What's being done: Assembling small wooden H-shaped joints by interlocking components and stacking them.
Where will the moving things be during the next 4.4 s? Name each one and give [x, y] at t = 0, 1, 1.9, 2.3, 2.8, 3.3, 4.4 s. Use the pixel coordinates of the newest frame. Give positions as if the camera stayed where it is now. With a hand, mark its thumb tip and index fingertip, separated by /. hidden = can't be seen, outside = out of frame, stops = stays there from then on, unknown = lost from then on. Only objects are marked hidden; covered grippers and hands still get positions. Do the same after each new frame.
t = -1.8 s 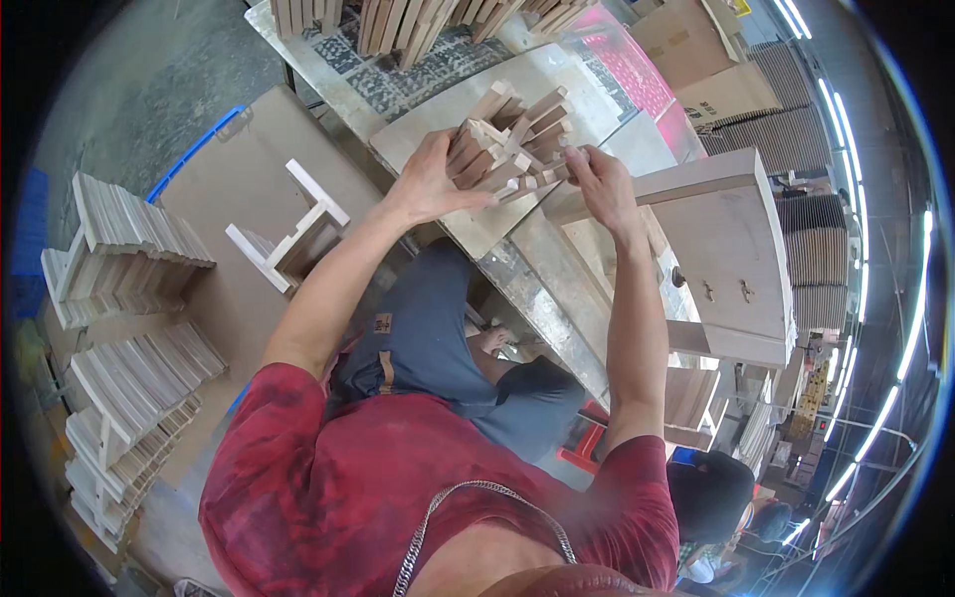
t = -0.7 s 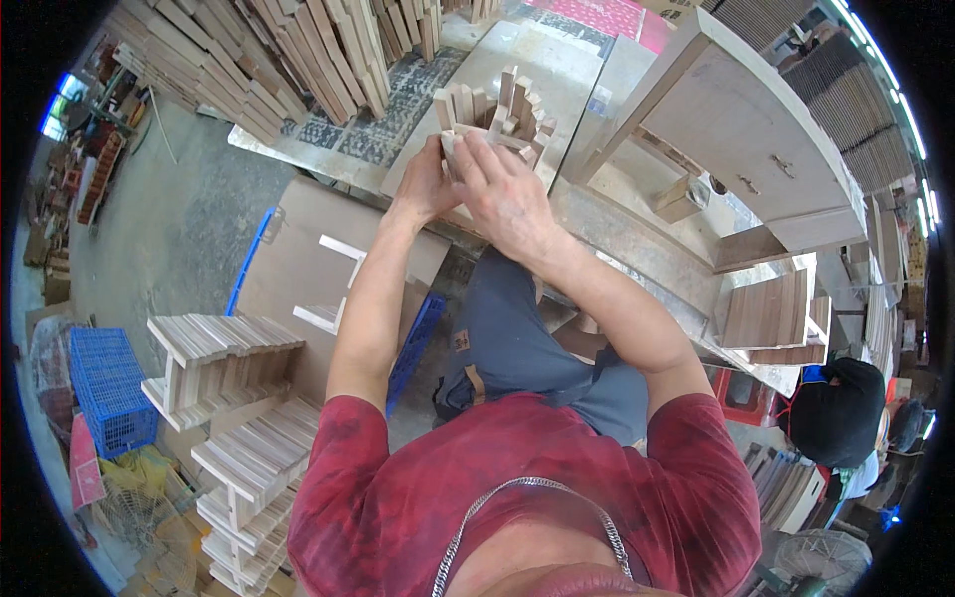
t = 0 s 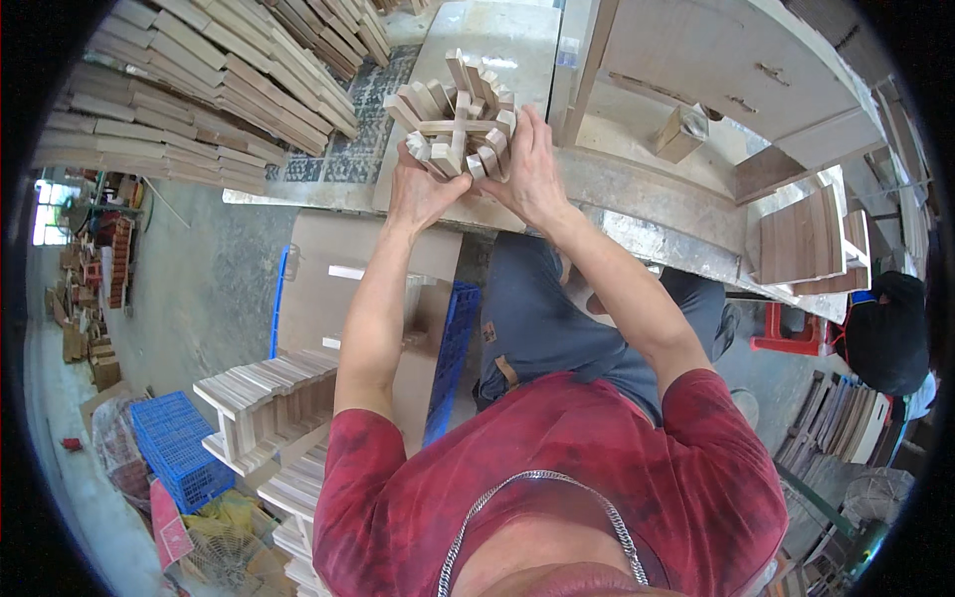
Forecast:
stack of wooden cross joints: [455, 124] [476, 44] [485, 59] stops
wooden H-shaped piece: [358, 313] [358, 313] [358, 313] [372, 307] [326, 307] [638, 282] [664, 216]
wooden H-shaped piece: hidden [856, 252] [841, 258] [810, 292] [647, 258] [664, 282] [684, 222]
left hand: [463, 177]/[437, 139] [475, 86]/[445, 64] [347, 277]/[308, 258] [374, 335]/[348, 335] [337, 326]/[328, 327] [610, 323]/[607, 304] [642, 238]/[635, 223]
right hand: [476, 183]/[519, 109] [617, 265]/[652, 210] [849, 274]/[856, 259] [793, 298]/[806, 280] [645, 272]/[642, 272] [653, 291]/[648, 296] [697, 228]/[670, 242]

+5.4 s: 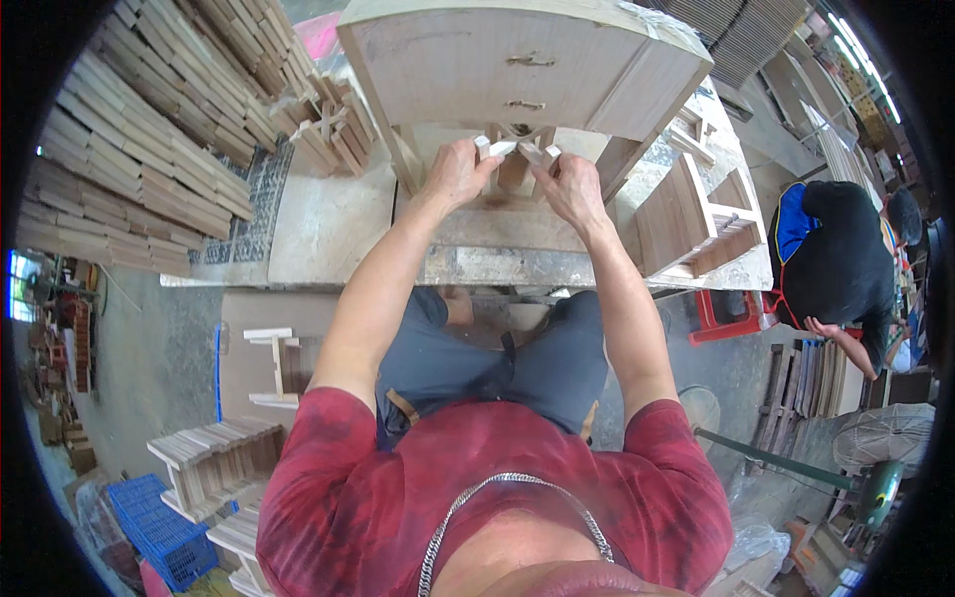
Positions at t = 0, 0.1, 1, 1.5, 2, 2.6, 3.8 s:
wooden H-shaped piece: [497, 149] [497, 149] [321, 226] [329, 225] stops
wooden H-shaped piece: [534, 154] [534, 153] [321, 231] stops
wooden H-shaped piece: [278, 367] [278, 367] [278, 367] [279, 358] [274, 278] [533, 348] [483, 272]
wooden H-shaped piece: [731, 212] [731, 212] [731, 212] [731, 212] [724, 211] [524, 292] [487, 264]
left hand: [497, 159]/[481, 160] [496, 157]/[480, 157] [249, 320]/[256, 329] [279, 386]/[276, 389] [286, 318]/[288, 302] [494, 365]/[490, 346] [458, 271]/[470, 274]
right hand: [530, 171]/[551, 175] [530, 167]/[551, 172] [363, 225]/[363, 214] [467, 256]/[467, 229] [741, 224]/[741, 202] [548, 329]/[552, 305] [506, 265]/[500, 278]

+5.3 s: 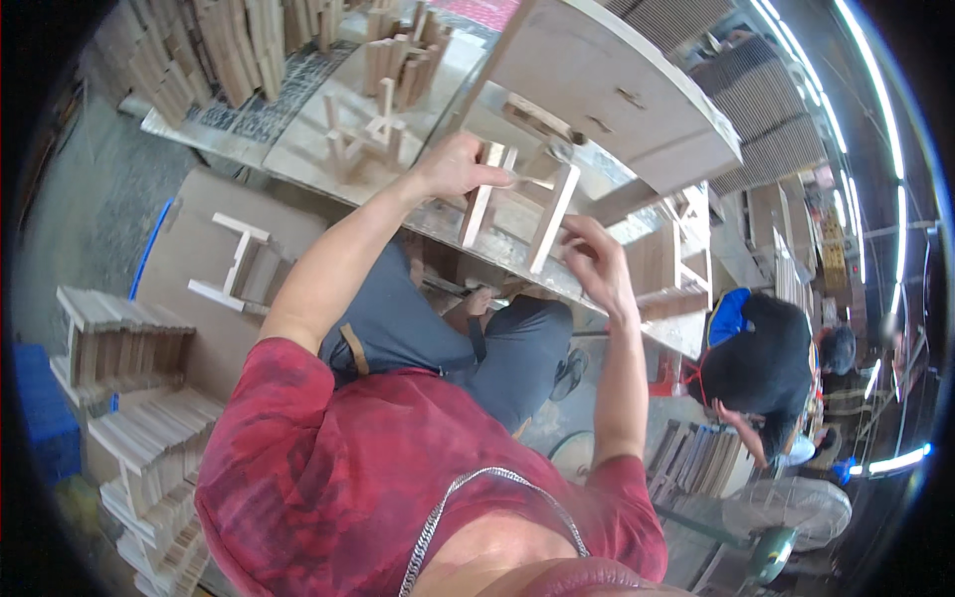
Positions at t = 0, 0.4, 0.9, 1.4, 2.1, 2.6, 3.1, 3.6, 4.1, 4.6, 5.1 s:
wooden H-shaped piece: [519, 187] [421, 112] [368, 129] stops
wooden H-shaped piece: [507, 197] [436, 113] [376, 132] stops
wooden H-shaped piece: [236, 264] [236, 264] [236, 264] [236, 264] [230, 263] [446, 276] [479, 283] [488, 250] [550, 191] [551, 146] [553, 147]
wooden H-shaped piece: [694, 276] [694, 276] [694, 276] [694, 276] [706, 271] [452, 262] [483, 282] [494, 246] [552, 198] [572, 163] [574, 164]
left hand: [506, 178]/[494, 175] [355, 146]/[341, 144] [355, 174]/[335, 155] [312, 176]/[294, 155] [228, 282]/[216, 281] [414, 300]/[407, 280] [460, 290]/[458, 292] [466, 253]/[468, 258] [514, 203]/[505, 193] [540, 153]/[524, 145] [543, 156]/[529, 149]
right hand: [566, 243]/[561, 222] [479, 143]/[482, 118] [406, 133]/[411, 144] [483, 228]/[493, 200] [697, 309]/[708, 295] [448, 298]/[454, 285] [471, 310]/[473, 298] [484, 271]/[483, 277] [542, 226]/[544, 224] [561, 167]/[574, 183] [565, 172]/[576, 191]

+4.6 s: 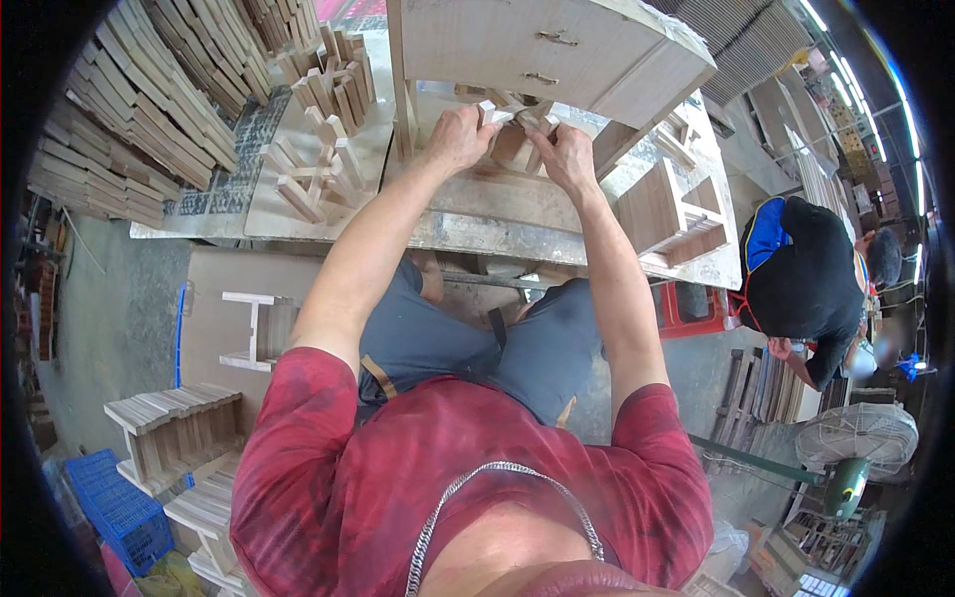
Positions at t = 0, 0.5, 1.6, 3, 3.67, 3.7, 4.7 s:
wooden H-shaped piece: [504, 116] [508, 117] [303, 136] [311, 169] stops
wooden H-shaped piece: [533, 127] [536, 127] [305, 131] [316, 172] stops
wooden H-shaped piece: [254, 331] [254, 331] [254, 331] hidden [258, 320] [258, 323] [456, 281]
wooden H-shaped piece: [701, 213] [701, 213] [701, 213] [701, 213] [714, 195] [705, 193] [456, 278]
left hand: [498, 127]/[480, 125] [503, 129]/[488, 126] [320, 199]/[282, 188] [277, 259]/[241, 252] [259, 350]/[250, 355] [259, 340]/[250, 345] [440, 296]/[444, 301]
right hand: [526, 133]/[548, 144] [532, 136]/[553, 151] [353, 115]/[357, 105] [622, 232]/[624, 211] [699, 234]/[705, 219] [684, 248]/[689, 230] [466, 307]/[471, 295]

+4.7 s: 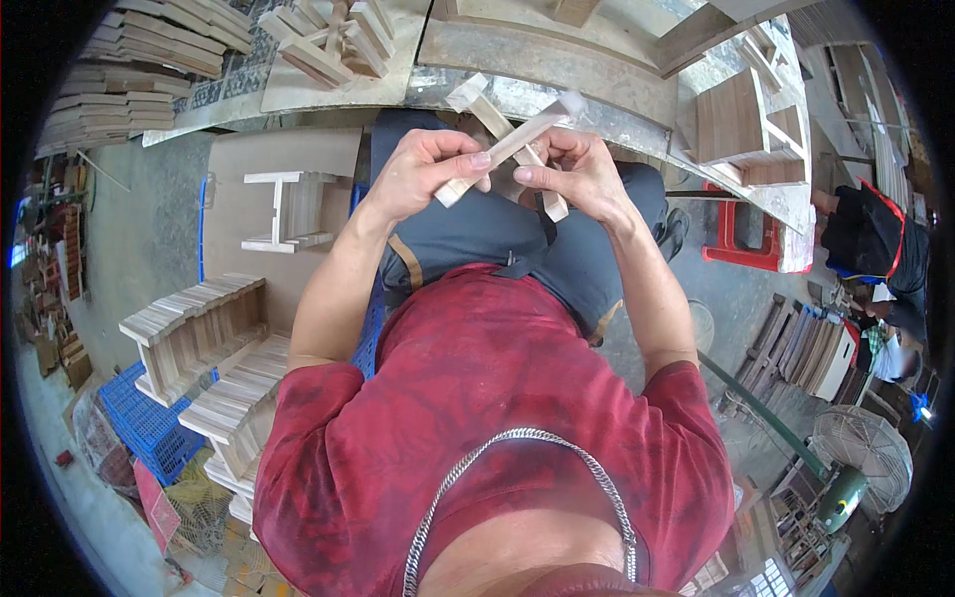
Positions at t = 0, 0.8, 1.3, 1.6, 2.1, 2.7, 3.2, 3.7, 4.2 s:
wooden H-shaped piece: [507, 146] [574, 51] outside outside [523, 35] outside [305, 9] [337, 30] hidden
wooden H-shaped piece: [507, 142] [572, 60] [607, 3] [613, 3] [522, 47] outside outside [362, 23] hidden
left hand: [487, 161]/[490, 168] [536, 79]/[523, 69] outside outside [492, 29]/[487, 39] [367, 63]/[309, 56] [361, 68]/[316, 58] [374, 79]/[318, 59] [366, 56]/[319, 57]
right hand: [517, 177]/[523, 164] [608, 79]/[579, 79] [599, 14]/[622, 26] [604, 15]/[624, 30] [635, 86]/[617, 60] outside outside outside outside

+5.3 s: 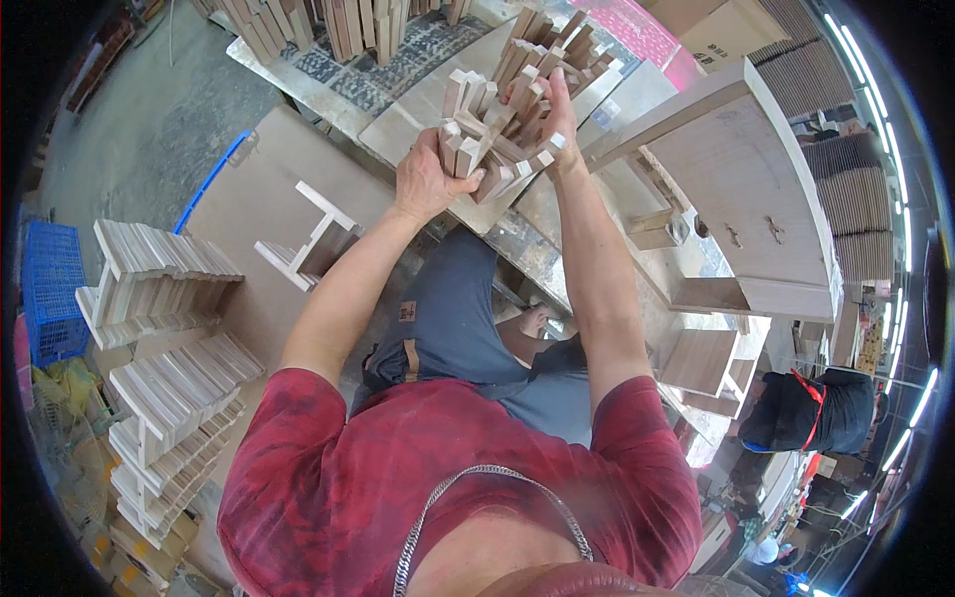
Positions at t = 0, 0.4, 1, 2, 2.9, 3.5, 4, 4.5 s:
wooden H-shaped piece: [309, 237] [309, 237] [309, 237] hidden [199, 227] [568, 350] [571, 317] [626, 267]
wooden H-shaped piece: [734, 381] [734, 381] [734, 381] [721, 372] [603, 315] [549, 323] [566, 313] [621, 263]
left hand: [481, 176]/[441, 135] [477, 175]/[437, 134] [472, 179]/[440, 131] [401, 180]/[365, 133] [226, 235]/[226, 234] [531, 356]/[533, 341] [552, 320]/[546, 322] [599, 278]/[595, 266]
right hand: [560, 72]/[513, 81] [527, 146]/[559, 107] [487, 170]/[555, 135] [725, 388]/[744, 370] [593, 341]/[598, 337] [548, 363]/[557, 341] [569, 337]/[566, 334] [608, 299]/[616, 287]

